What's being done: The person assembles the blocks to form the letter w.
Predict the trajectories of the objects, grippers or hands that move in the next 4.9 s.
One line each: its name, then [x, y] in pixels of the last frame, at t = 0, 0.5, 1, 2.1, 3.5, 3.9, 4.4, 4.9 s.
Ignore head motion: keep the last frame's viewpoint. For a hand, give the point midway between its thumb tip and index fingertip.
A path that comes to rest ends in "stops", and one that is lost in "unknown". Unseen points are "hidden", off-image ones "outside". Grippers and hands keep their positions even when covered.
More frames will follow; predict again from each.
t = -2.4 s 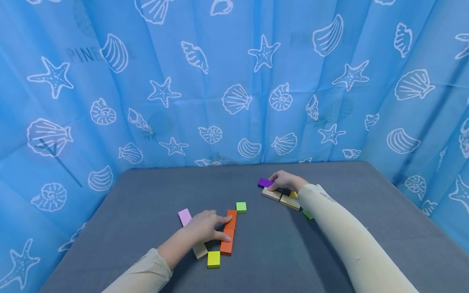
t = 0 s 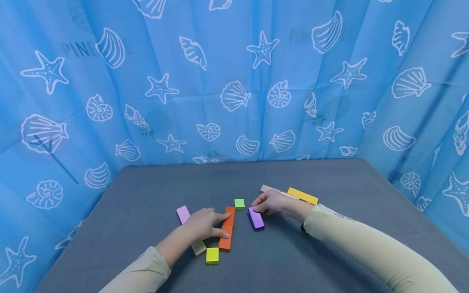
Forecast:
plain wooden block: [267, 189] [267, 189] [267, 189] [269, 190] [266, 189] [267, 193] [269, 198] [271, 216]
right hand: [258, 209] [260, 217] [258, 215] [270, 190] [273, 190] [274, 189] [274, 192] [274, 208]

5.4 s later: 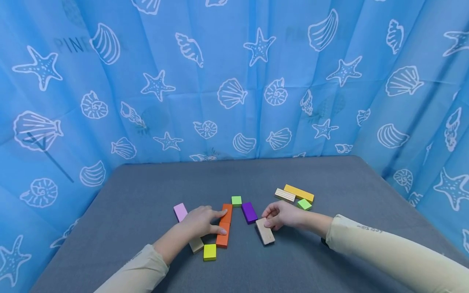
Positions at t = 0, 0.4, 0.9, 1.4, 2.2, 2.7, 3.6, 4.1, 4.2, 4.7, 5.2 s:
green square block: [304, 204] [304, 204] [304, 204] [304, 204] [304, 205] [304, 205] [290, 221] [281, 242] [280, 245] [275, 248] [274, 248]
left hand: [232, 223] [232, 223] [232, 224] [232, 224] [246, 216] [260, 218] stops
right hand: [267, 222] [267, 227] [266, 234] [263, 233] [292, 206] [306, 206] [293, 221] [285, 240] [282, 242] [279, 244] [278, 243]

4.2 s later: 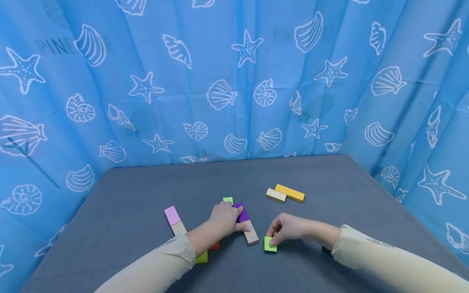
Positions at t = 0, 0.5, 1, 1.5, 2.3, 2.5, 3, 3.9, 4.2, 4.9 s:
striped wooden block: [276, 195] [276, 195] [276, 195] [276, 195] [275, 195] [276, 198] [275, 199] [277, 207] [275, 213] [277, 228]
right hand: [273, 241] [269, 243] [269, 242] [271, 226] [282, 197] [282, 199] [282, 202] [281, 200] [279, 206] [278, 225]

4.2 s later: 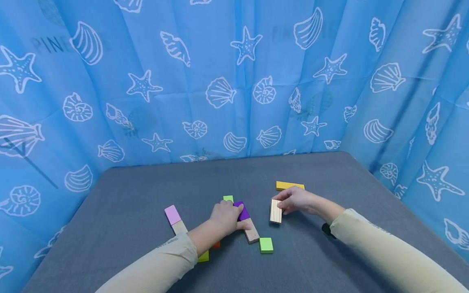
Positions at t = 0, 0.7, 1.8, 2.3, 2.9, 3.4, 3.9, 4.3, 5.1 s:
striped wooden block: [276, 211] [277, 226] stops
long yellow block: [290, 186] [290, 186] [290, 186] [290, 185] [289, 184] [287, 193] [280, 199] [279, 201] [279, 205]
right hand: [279, 204] [278, 223] [283, 207] [299, 185] [300, 184] [293, 181] [284, 188] [282, 191] [281, 198]

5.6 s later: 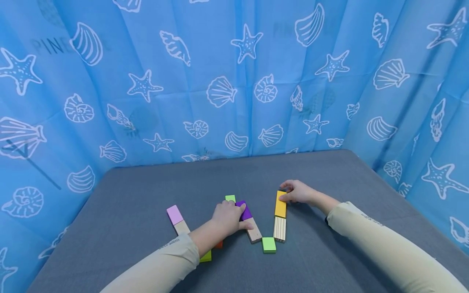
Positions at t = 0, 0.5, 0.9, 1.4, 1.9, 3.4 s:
striped wooden block: [279, 230] [285, 231] [304, 223] [304, 225] [304, 225] [287, 199]
long yellow block: [281, 204] [281, 204] [281, 204] [280, 209] [279, 222] [279, 224]
right hand: [284, 195] [290, 208] [302, 203] [284, 206] [282, 219] [291, 195]

